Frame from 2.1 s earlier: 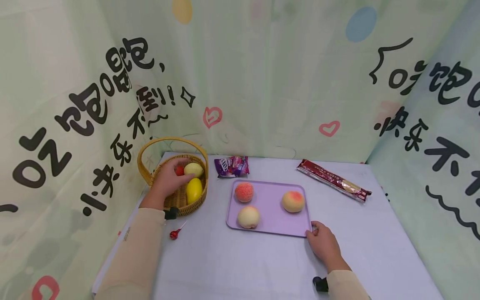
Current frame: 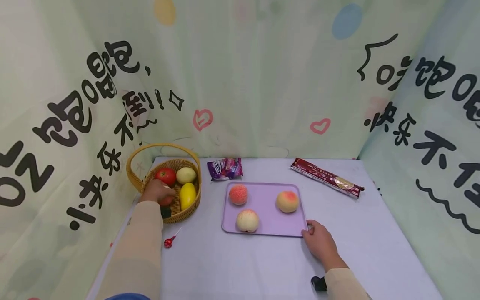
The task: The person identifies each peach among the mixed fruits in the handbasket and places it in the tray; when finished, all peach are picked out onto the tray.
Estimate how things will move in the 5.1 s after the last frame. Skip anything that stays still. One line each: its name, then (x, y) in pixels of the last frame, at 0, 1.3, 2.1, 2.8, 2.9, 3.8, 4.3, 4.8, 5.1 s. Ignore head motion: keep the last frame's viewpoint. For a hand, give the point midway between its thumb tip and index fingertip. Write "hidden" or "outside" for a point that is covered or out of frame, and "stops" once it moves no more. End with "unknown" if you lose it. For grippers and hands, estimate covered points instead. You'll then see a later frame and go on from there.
pale cream-pink peach: (167, 197) (169, 176) (185, 177) (206, 192) (210, 193) (254, 205) (273, 214) (284, 219) (286, 220)
left hand: (180, 193) (183, 171) (200, 174) (221, 188) (225, 189) (268, 201) (285, 210) (296, 214) (298, 215)

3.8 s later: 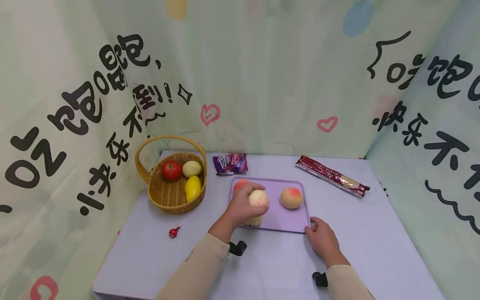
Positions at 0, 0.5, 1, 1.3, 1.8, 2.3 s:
pale cream-pink peach: (258, 200) (277, 210) (287, 215) stops
left hand: (272, 197) (289, 206) (300, 211) stops

